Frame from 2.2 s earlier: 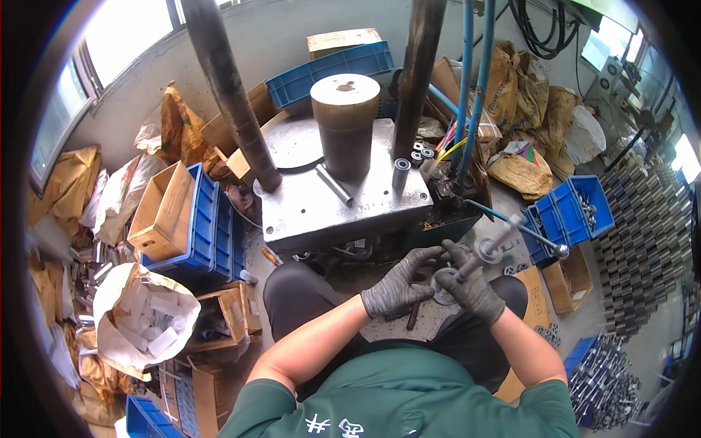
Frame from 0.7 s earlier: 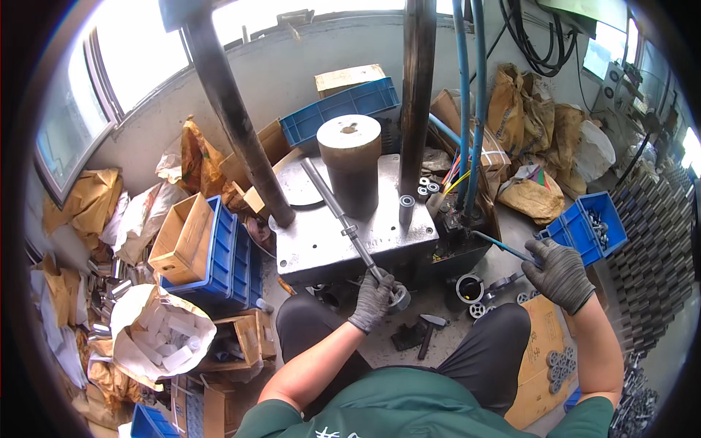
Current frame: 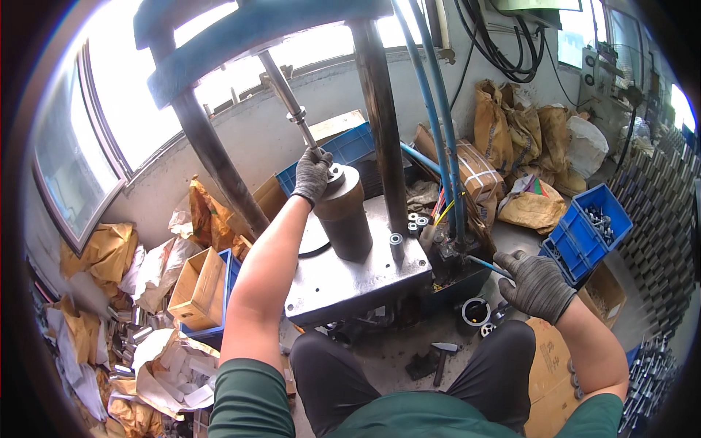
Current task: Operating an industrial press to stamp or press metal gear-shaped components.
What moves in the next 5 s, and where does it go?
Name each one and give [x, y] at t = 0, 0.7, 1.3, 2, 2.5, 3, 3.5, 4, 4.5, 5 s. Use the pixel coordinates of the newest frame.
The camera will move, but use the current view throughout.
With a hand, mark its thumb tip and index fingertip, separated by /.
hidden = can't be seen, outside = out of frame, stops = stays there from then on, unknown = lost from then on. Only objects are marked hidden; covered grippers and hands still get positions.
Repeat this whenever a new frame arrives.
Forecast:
steel shaft with gear wheel: [310, 142] [315, 138] [320, 139] [323, 147] [322, 147] [322, 145] [323, 145] [324, 149] stops
steel sleeve tube: [277, 80] [286, 75] [298, 73] [303, 84] [304, 90] [304, 89] [306, 93] [307, 97] [305, 99] [309, 108]
blue press lever with ball knob: [498, 269] [492, 267] [491, 268] [494, 285] [494, 285] [493, 287] [492, 285] [492, 263] [489, 268] [491, 277]
left hand: [329, 153]/[326, 154] [332, 150]/[330, 154] [330, 147]/[330, 152] [333, 154]/[331, 158] [332, 152]/[331, 158] [326, 144]/[330, 152] [327, 146]/[331, 152] [332, 143]/[320, 135] [327, 130]/[314, 127] [320, 145]/[325, 151]
right hand: [505, 283]/[503, 258] [511, 301]/[507, 283] [514, 299]/[509, 282] [513, 337]/[518, 332] [515, 334]/[519, 330] [515, 335]/[518, 332] [515, 334]/[518, 331] [521, 261]/[517, 247] [516, 290]/[513, 278] [519, 320]/[516, 309]

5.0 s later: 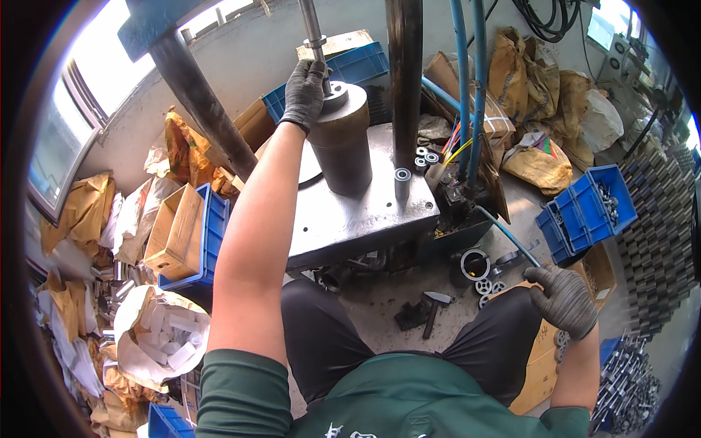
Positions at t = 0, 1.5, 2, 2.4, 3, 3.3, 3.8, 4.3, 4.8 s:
steel sleeve tube: [310, 18] [319, 40] [320, 40] [317, 38] [314, 31] [308, 20] stops
blue press lever with ball knob: [512, 238] [511, 236] [512, 238] [523, 187] [519, 167] [518, 168] [518, 168] [513, 218] [531, 235]
small ball bearing: hidden hidden hidden hidden hidden hidden [404, 174] [408, 186] [436, 238]
left hand: [320, 60]/[324, 67] [322, 70]/[328, 65] [322, 72]/[328, 68] [328, 66]/[329, 66] [307, 59]/[318, 63] [303, 62]/[309, 61] [404, 177]/[407, 162] [411, 195]/[406, 183] [417, 212]/[417, 192]
right hand: [536, 292]/[532, 278] [538, 291]/[533, 278] [536, 295]/[532, 287] [541, 127]/[547, 118] [518, 86]/[527, 92] [517, 92]/[526, 96] [526, 100]/[524, 97] [538, 213]/[538, 198] [430, 256]/[435, 236]

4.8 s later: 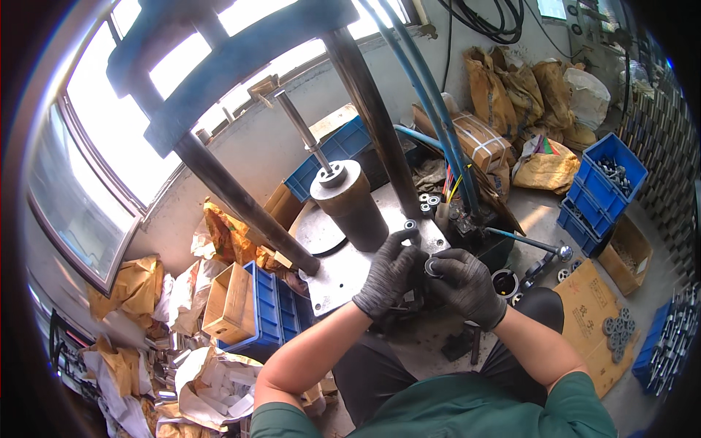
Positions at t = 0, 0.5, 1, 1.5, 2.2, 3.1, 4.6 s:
steel shaft with gear wheel: [322, 160] [321, 157] [312, 158] [325, 151] [329, 146] stops
steel sleeve tube: [296, 118] [293, 112] [241, 122] [254, 112] [273, 88] [287, 82] [292, 83]
blue press lever with ball knob: [524, 240] [524, 240] [524, 240] [512, 235] [498, 193] [507, 233] [516, 251]
small ball bearing: [432, 266] [389, 206] [347, 176] stops
left hand: [415, 250]/[416, 234] [306, 126]/[318, 140] [263, 134]/[288, 140] [278, 126]/[300, 134] [290, 107]/[311, 121] [300, 104]/[325, 118] [303, 100]/[324, 113]
right hand: [434, 282]/[433, 265] [390, 211]/[389, 205] [354, 185]/[353, 176] [529, 253]/[531, 241] [485, 125]/[480, 116] [518, 247]/[515, 231] [547, 302]/[541, 292]

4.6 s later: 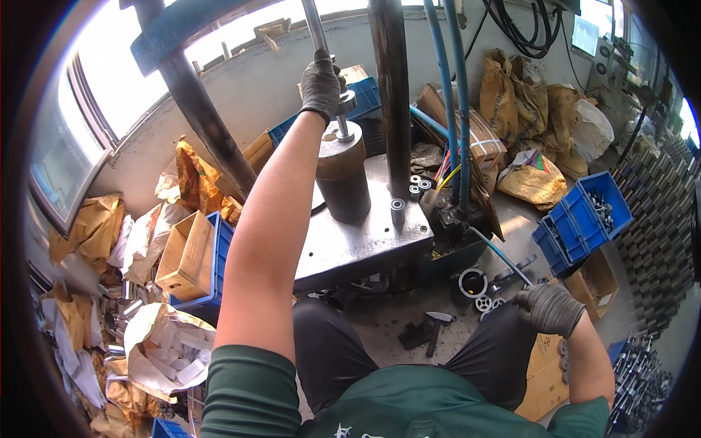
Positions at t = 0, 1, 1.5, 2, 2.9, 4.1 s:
steel shaft with gear wheel: [337, 104] [339, 105] [339, 105] [338, 108] [395, 281] [555, 434]
steel sleeve tube: [314, 24] [317, 27] [317, 28] [290, 34] [333, 222] [334, 222]
blue press lever with ball knob: [502, 256] [502, 255] [506, 241] [505, 192] [513, 250] [513, 250]
small ball bearing: [345, 137] [345, 137] [345, 137] [351, 137] [426, 315] [520, 432]
left hand: [320, 45]/[337, 65] [321, 49]/[338, 70] [321, 49]/[339, 71] [305, 59]/[329, 77] [358, 241]/[382, 253] [411, 305]/[410, 305]
right hand: [524, 313]/[518, 302] [524, 309]/[517, 299] [531, 249]/[528, 237] [506, 131]/[509, 131] [491, 286]/[504, 269] [559, 435]/[556, 433]

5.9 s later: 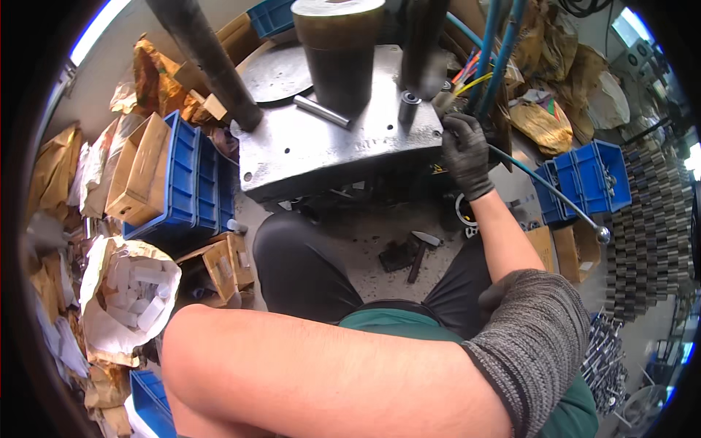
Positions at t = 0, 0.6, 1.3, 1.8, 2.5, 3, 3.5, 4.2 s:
bunch of thin steel rods: hidden hidden hidden hidden hidden [283, 429] [278, 405] [282, 306]
left hand: [511, 344]/[509, 324] [265, 410]/[269, 415] [289, 409]/[281, 409] [287, 410]/[286, 409] [290, 411]/[285, 411] [291, 413]/[289, 413] [276, 369]/[271, 365] [290, 323]/[278, 314]
right hand: [445, 130]/[443, 120] [477, 163]/[468, 156] [504, 151]/[501, 147] [514, 161]/[511, 159] [520, 164]/[517, 163] [509, 169]/[507, 163] [489, 175]/[486, 169] [500, 170]/[498, 164]

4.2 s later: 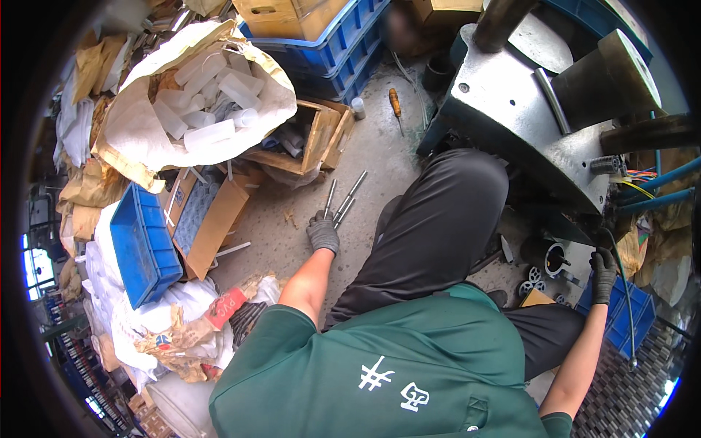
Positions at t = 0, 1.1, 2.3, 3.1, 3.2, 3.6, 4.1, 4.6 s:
thin steel shaft: hidden [348, 196] [582, 213] [583, 306] [577, 329] [514, 399] [497, 403] [506, 399]
left hand: [335, 228]/[329, 212] [335, 208]/[338, 212] [548, 216]/[554, 210] [522, 215]/[523, 211] [519, 211]/[518, 208] [495, 201]/[496, 200] [471, 194]/[477, 189] [456, 196]/[461, 189]
right hand: [595, 254]/[596, 247] [602, 184]/[614, 169] [612, 223]/[614, 211] [588, 287]/[579, 285] [586, 321]/[578, 319] [525, 403]/[518, 399] [502, 413]/[499, 405] [520, 402]/[511, 399]

